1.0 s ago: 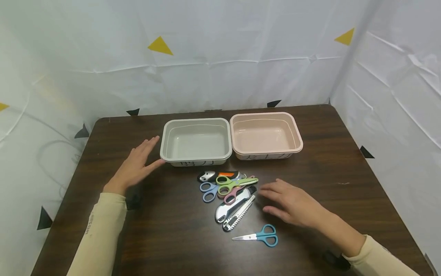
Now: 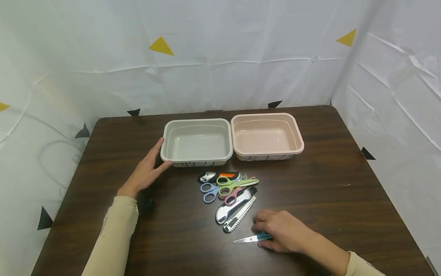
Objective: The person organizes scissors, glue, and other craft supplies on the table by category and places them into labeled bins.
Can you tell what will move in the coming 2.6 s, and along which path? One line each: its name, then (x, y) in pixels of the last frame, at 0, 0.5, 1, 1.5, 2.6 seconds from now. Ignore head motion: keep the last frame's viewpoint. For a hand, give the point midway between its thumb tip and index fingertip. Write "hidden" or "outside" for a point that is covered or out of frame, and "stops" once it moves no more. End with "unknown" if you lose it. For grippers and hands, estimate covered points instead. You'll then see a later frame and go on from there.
teal-handled scissors: (259, 238) (260, 237) (255, 231) (248, 195) (212, 144)
right hand: (256, 234) (258, 233) (255, 228) (246, 194) (213, 146)

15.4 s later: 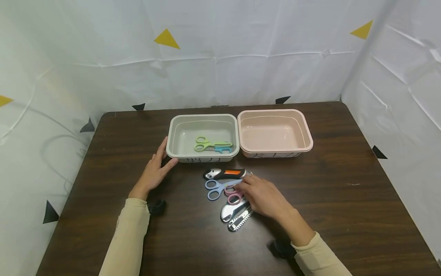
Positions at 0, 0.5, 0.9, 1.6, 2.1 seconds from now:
pink scissors: (239, 192) (239, 190) (239, 190) (229, 162) (221, 134)
right hand: (240, 188) (242, 189) (242, 188) (230, 164) (222, 136)

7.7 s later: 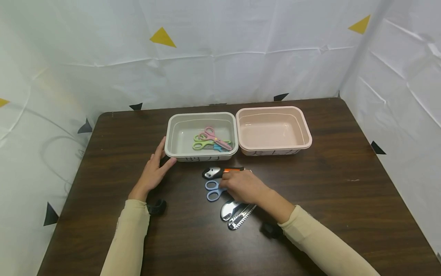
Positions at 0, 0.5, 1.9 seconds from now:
light blue scissors: (223, 188) (220, 191) (205, 138)
right hand: (226, 186) (224, 188) (210, 140)

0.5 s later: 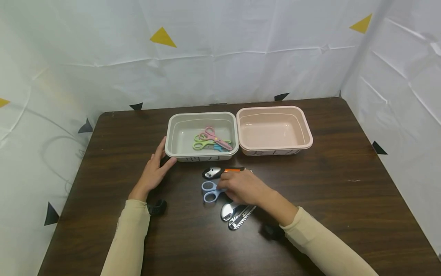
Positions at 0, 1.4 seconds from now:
light blue scissors: (220, 191) (205, 137)
right hand: (224, 188) (210, 140)

